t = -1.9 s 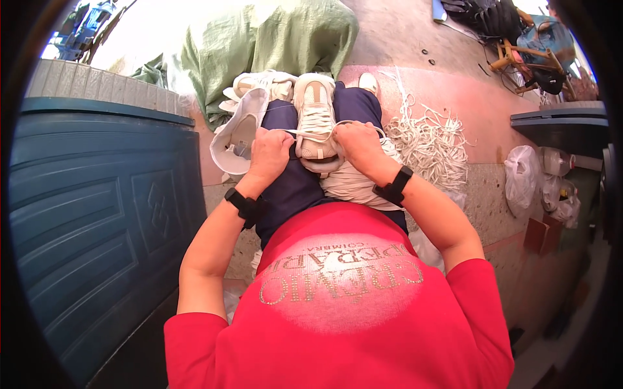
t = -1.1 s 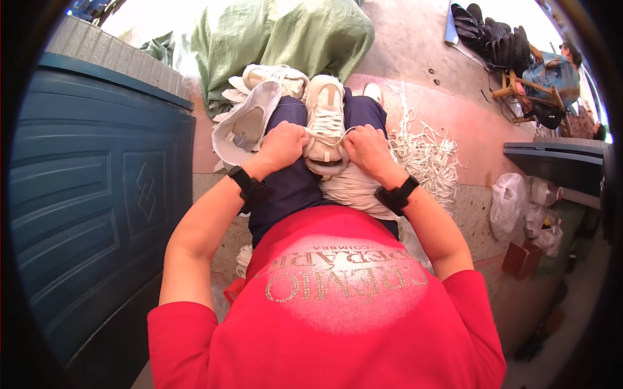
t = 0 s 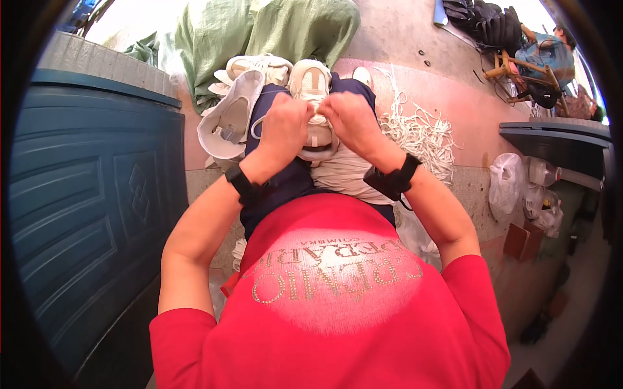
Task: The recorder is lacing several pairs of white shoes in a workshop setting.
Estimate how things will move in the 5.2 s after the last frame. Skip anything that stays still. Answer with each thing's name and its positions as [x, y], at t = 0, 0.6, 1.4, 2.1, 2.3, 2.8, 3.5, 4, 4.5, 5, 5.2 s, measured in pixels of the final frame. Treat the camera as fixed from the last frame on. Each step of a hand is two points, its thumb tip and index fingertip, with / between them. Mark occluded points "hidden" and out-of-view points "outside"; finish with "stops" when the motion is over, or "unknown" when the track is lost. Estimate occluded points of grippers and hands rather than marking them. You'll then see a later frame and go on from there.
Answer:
white and beige shoe upper: [313, 109] [315, 109] [302, 94] hidden hidden hidden hidden hidden hidden hidden hidden
white and beige shoe upper: hidden hidden [238, 134] [294, 124] [327, 116] [316, 114] [317, 113] [316, 112] [318, 101] [318, 101] [320, 107]
white shoe upper with grey lining: [229, 117] [238, 114] [203, 145] [181, 109] [195, 145] hidden hidden hidden hidden hidden hidden
white shoelace: hidden hidden hidden hidden hidden hidden hidden [360, 20] [323, 144] [338, 130] [350, 129]
left hand: [312, 110]/[309, 108] [217, 115]/[210, 113] [245, 173]/[227, 162] [208, 135]/[209, 135] [272, 134]/[264, 128] [284, 131]/[273, 141] [299, 137]/[288, 139] [296, 140]/[286, 141] [323, 128]/[328, 134] [332, 136]/[329, 135] [316, 144]/[312, 133]
right hand: [323, 109]/[328, 109] [324, 178]/[328, 174] [253, 124]/[258, 136] [324, 121]/[322, 127] [358, 113]/[356, 119] [449, 115]/[443, 112] [334, 141]/[340, 132] [388, 38]/[374, 28] [315, 149]/[313, 163] [347, 85]/[333, 89] [365, 76]/[357, 81]

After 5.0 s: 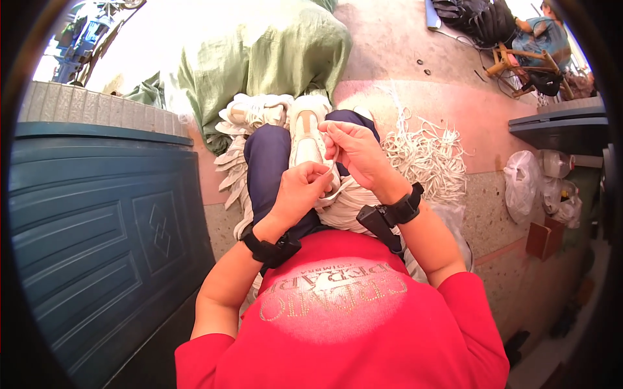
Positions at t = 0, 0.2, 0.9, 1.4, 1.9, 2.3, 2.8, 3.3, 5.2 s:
white shoelace: [332, 170] [344, 167] [314, 143] [313, 144] [313, 144] [307, 140] [306, 139] [305, 140] [316, 134]
left hand: [328, 175]/[326, 174] [313, 185]/[309, 175] [302, 196]/[303, 187] [303, 196]/[304, 186] [306, 194]/[306, 185] [297, 149]/[296, 141] [300, 150]/[297, 139] [297, 145]/[296, 139] [38, 159]/[41, 162]
right hand: [335, 125]/[322, 131] [353, 111]/[348, 115] [317, 140]/[318, 139] [320, 142]/[319, 140] [315, 145]/[317, 142] [316, 145]/[319, 141] [312, 145]/[317, 142] [310, 133]/[312, 134] unknown

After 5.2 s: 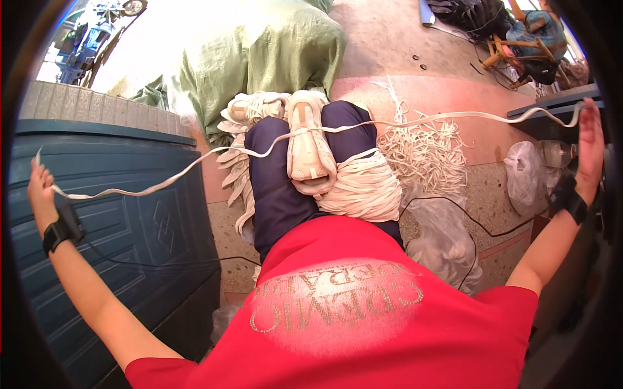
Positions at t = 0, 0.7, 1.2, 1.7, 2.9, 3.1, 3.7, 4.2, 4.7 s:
white and beige shoe upper: [310, 142] [300, 147] [299, 149] [299, 146] [305, 137] [305, 143] stops
white shoelace: [307, 129] [308, 133] [301, 131] [304, 128] [299, 132] [285, 136] [294, 128] [292, 133] [300, 127]
left hand: [36, 164]/[38, 167] [305, 134]/[305, 136] [296, 132]/[296, 134] [300, 138]/[294, 136] [275, 148]/[275, 140] [277, 144]/[277, 145] [287, 132]/[285, 133] [292, 143]/[282, 141] [286, 138]/[286, 134]

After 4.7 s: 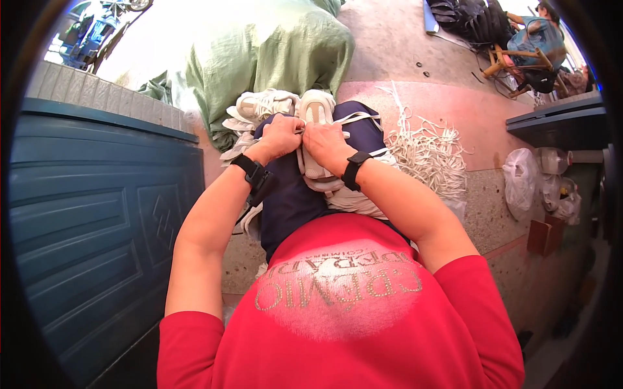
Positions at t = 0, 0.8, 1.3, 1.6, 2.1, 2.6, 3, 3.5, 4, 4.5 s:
white and beige shoe upper: [318, 138] [322, 136] [334, 129] [334, 129] [334, 129] [323, 141] [322, 141] [324, 141] [326, 142] [319, 139]
white shoelace: [316, 124] [320, 128] [324, 126] [321, 128] [321, 131] [329, 122] [325, 121] [329, 120] [338, 118] [337, 118]
left hand: [302, 134]/[302, 130] [308, 153]/[308, 144] [370, 153]/[369, 154] [323, 133]/[324, 145] [312, 130]/[311, 132] [304, 127]/[304, 126] [311, 126]/[311, 122] [318, 117]/[311, 112] [329, 118]/[323, 103] unknown
right hand: [313, 139]/[313, 135] [326, 163]/[330, 161] [356, 119]/[346, 126] [327, 126]/[313, 127] [328, 119]/[316, 124] [443, 2]/outside [534, 73]/[528, 62] [573, 104]/[572, 98] unknown

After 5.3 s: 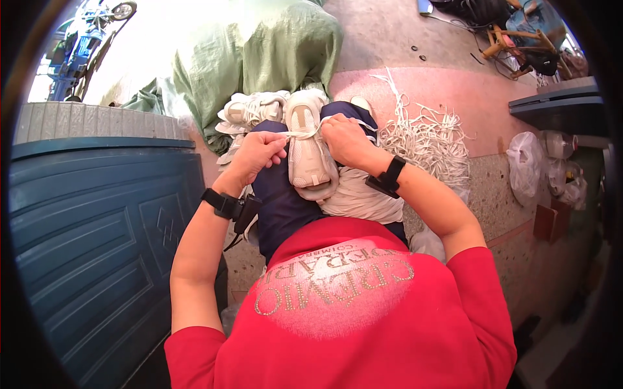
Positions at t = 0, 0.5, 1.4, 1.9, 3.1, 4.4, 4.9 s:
white shoelace: [306, 134] [304, 133] [303, 133] [314, 134] [325, 134] [304, 137] [320, 133]
left hand: [285, 140]/[287, 146] [284, 144]/[282, 145] [292, 149]/[282, 145] [309, 139]/[304, 131] [303, 136]/[296, 133] [287, 130]/[289, 116] [314, 126]/[314, 125]
right hand: [333, 140]/[328, 135] [328, 140]/[327, 136] [321, 148]/[329, 142] [325, 142]/[321, 138] unknown

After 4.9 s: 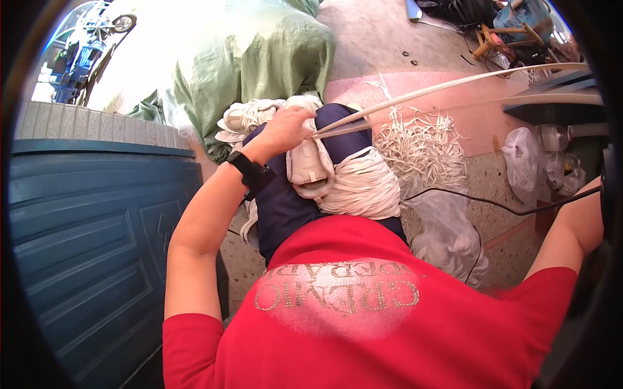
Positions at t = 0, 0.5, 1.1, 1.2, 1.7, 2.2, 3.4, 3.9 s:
white shoelace: [316, 134] [304, 136] [302, 141] [303, 140] [300, 141] [301, 140] [311, 139] [307, 135]
left hand: [310, 128]/[311, 127] [65, 143]/[66, 150] [266, 141]/[271, 143] [284, 145]/[289, 144] [290, 158]/[285, 155] [282, 151]/[279, 152] [303, 144]/[298, 139] [308, 126]/[304, 124]

